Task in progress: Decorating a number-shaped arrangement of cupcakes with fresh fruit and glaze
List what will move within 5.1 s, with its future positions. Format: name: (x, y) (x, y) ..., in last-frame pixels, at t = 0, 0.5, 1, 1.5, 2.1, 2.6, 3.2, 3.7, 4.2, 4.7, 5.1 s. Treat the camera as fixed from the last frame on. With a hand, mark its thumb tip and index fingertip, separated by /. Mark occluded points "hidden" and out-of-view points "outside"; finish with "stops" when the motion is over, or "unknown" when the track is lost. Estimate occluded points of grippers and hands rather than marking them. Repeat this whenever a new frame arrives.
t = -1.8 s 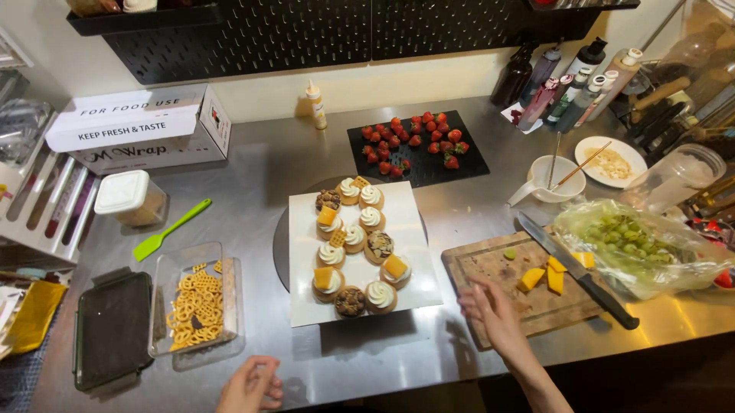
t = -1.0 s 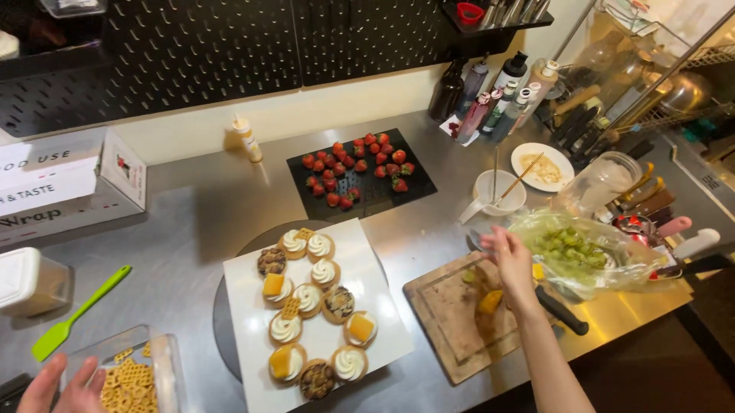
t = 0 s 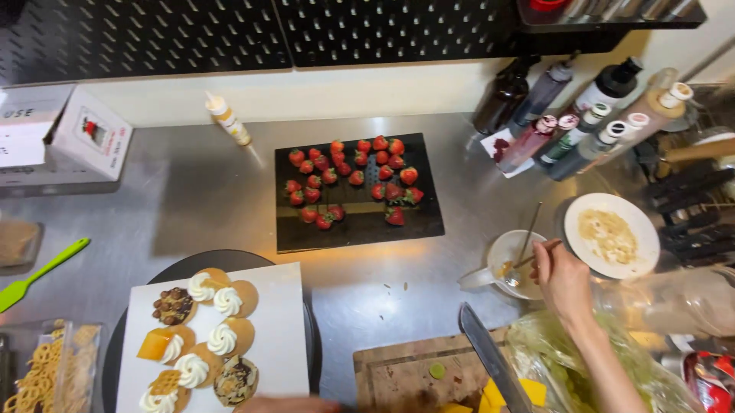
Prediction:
wooden-handled glaze brush: (533, 257) (568, 256) (589, 276) (533, 272) (458, 229) (229, 361) outside outside outside outside outside
strawberry: (364, 146) (364, 146) (364, 146) (364, 148) (351, 251) outside outside (61, 412) (88, 381) (87, 372) (76, 370)
right hand: (539, 245)/(539, 259) (599, 248)/(586, 254) (665, 291)/(626, 288) (591, 290)/(560, 286) (523, 272)/(493, 260) (341, 397)/(307, 380) outside outside outside outside outside

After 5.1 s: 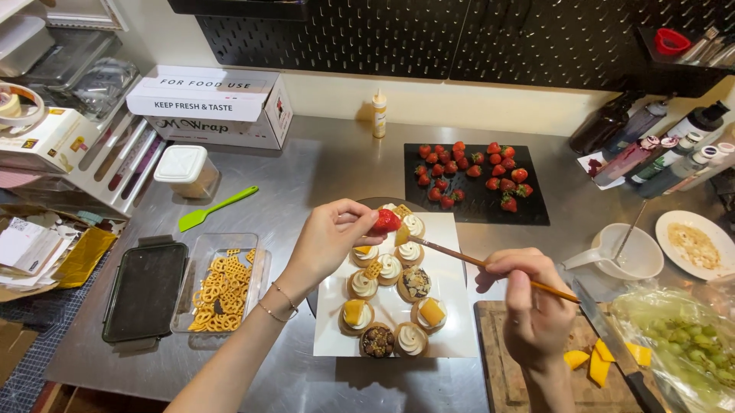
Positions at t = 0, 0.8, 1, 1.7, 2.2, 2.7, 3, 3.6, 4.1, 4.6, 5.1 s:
wooden-handled glaze brush: (485, 265) (486, 231) (477, 225) (514, 235) (565, 276) (563, 276) (562, 274) (569, 269) (671, 325) (653, 260) (670, 244)
strawberry: (385, 221) (388, 202) (390, 202) (405, 208) (410, 224) stops
left hand: (376, 217)/(375, 223) (379, 198)/(381, 197) (384, 198)/(386, 198) (401, 199)/(401, 198) (419, 218)/(413, 217) (418, 218)/(413, 216) (420, 221)/(413, 219) (418, 218)/(414, 210) (427, 220)/(427, 208) unknown
right hand: (517, 270)/(494, 270) (524, 234)/(499, 235) (515, 227)/(490, 229) (559, 242)/(533, 240) (606, 290)/(588, 286) (602, 290)/(582, 287) (602, 286)/(582, 284) (610, 283)/(589, 279) (712, 360)/(692, 344) (674, 258)/(657, 262) (687, 237)/(674, 241)

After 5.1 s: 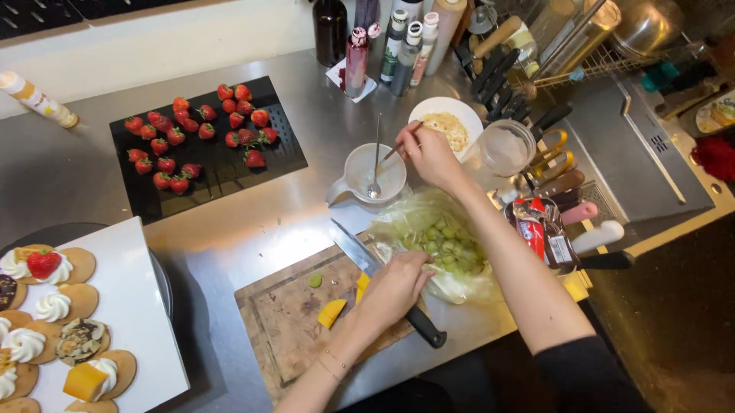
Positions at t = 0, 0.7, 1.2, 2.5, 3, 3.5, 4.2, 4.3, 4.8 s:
wooden-handled glaze brush: (396, 148) (441, 170) (341, 156) outside outside outside outside outside outside
strawberry: (232, 139) (239, 140) (259, 185) outside outside outside outside outside outside
left hand: (431, 271)/(429, 267) (235, 160)/(241, 129) (251, 181)/(251, 180) outside outside outside outside outside outside
right hand: (405, 136)/(401, 142) (474, 167)/(459, 171) (395, 170)/(370, 166) outside outside outside outside outside outside

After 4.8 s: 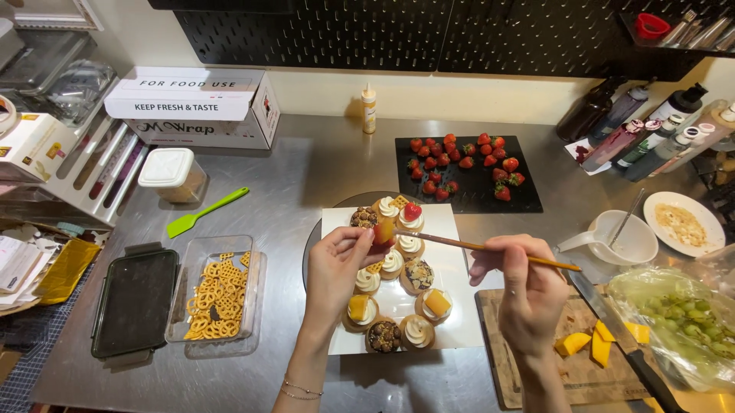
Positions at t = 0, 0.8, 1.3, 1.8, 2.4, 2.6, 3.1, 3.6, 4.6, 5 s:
wooden-handled glaze brush: (477, 247) (471, 238) (474, 261) (490, 263) (538, 262) (539, 260) (528, 264) (487, 255) (652, 240) (648, 235)
strawberry: (382, 233) (371, 229) (383, 236) (386, 237) (388, 254) stops
left hand: (370, 234)/(373, 236) (354, 226)/(356, 227) (373, 234)/(373, 235) (378, 233)/(377, 237) (388, 248)/(380, 249) (387, 249)/(379, 251) (374, 241)/(372, 239) (389, 266)/(381, 246) (598, 397)/(604, 384) (566, 300)/(564, 292)
right hand: (513, 249)/(490, 247) (514, 237)/(481, 240) (503, 262)/(480, 260) (523, 267)/(499, 265) (581, 269)/(552, 264) (583, 268)/(553, 264) (570, 269)/(541, 266) (519, 258)/(496, 257) (659, 236)/(650, 238) (650, 224)/(646, 232)

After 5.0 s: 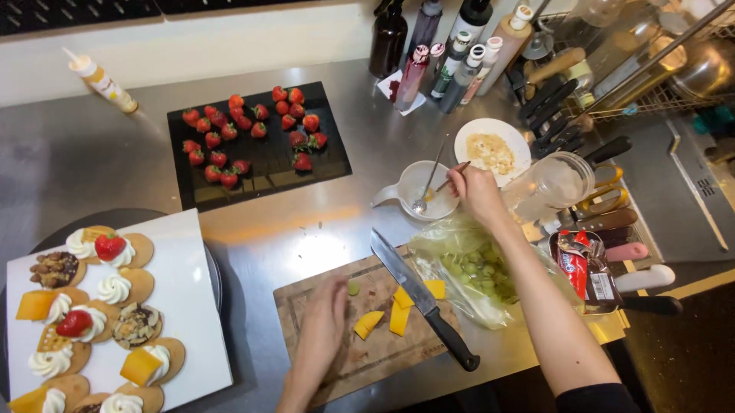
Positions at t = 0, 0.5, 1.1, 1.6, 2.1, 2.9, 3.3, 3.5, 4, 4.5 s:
wooden-handled glaze brush: (448, 181) (457, 184) (526, 193) (402, 171) (173, 305) outside outside outside outside outside
strawberry: (288, 122) (288, 122) (289, 127) (310, 211) outside outside outside outside outside outside
left hand: (344, 292)/(348, 279) (314, 191)/(311, 183) (288, 135)/(282, 122) (315, 222)/(300, 206) outside/(171, 412) outside outside outside outside outside
right hand: (447, 170)/(447, 177) (459, 180)/(461, 188) (557, 184)/(538, 192) (459, 186)/(434, 181) (223, 301)/(203, 305) outside outside outside outside outside

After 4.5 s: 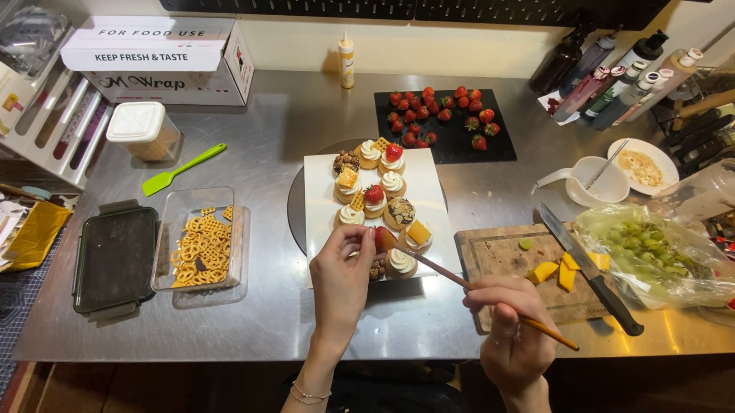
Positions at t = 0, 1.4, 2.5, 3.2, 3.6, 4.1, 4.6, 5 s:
wooden-handled glaze brush: (477, 289) (564, 275) (665, 259) (631, 184) stops
strawberry: (384, 239) (404, 238) (404, 254) hidden hidden hidden hidden (390, 257)
red cookie packet: outside outside outside outside (716, 282) (721, 283) (714, 286) (702, 291)
left hand: (372, 234)/(373, 236) (402, 226)/(397, 226) (422, 236)/(410, 233) (666, 312)/(665, 263) (715, 259)/(690, 262) (712, 263)/(711, 260) (732, 259)/(734, 256) (730, 265)/(730, 257)
right hand: (499, 304)/(474, 293) (613, 283)/(578, 280) (725, 277)/(680, 264) outside (730, 255)/(724, 271) outside outside/(734, 274) outside

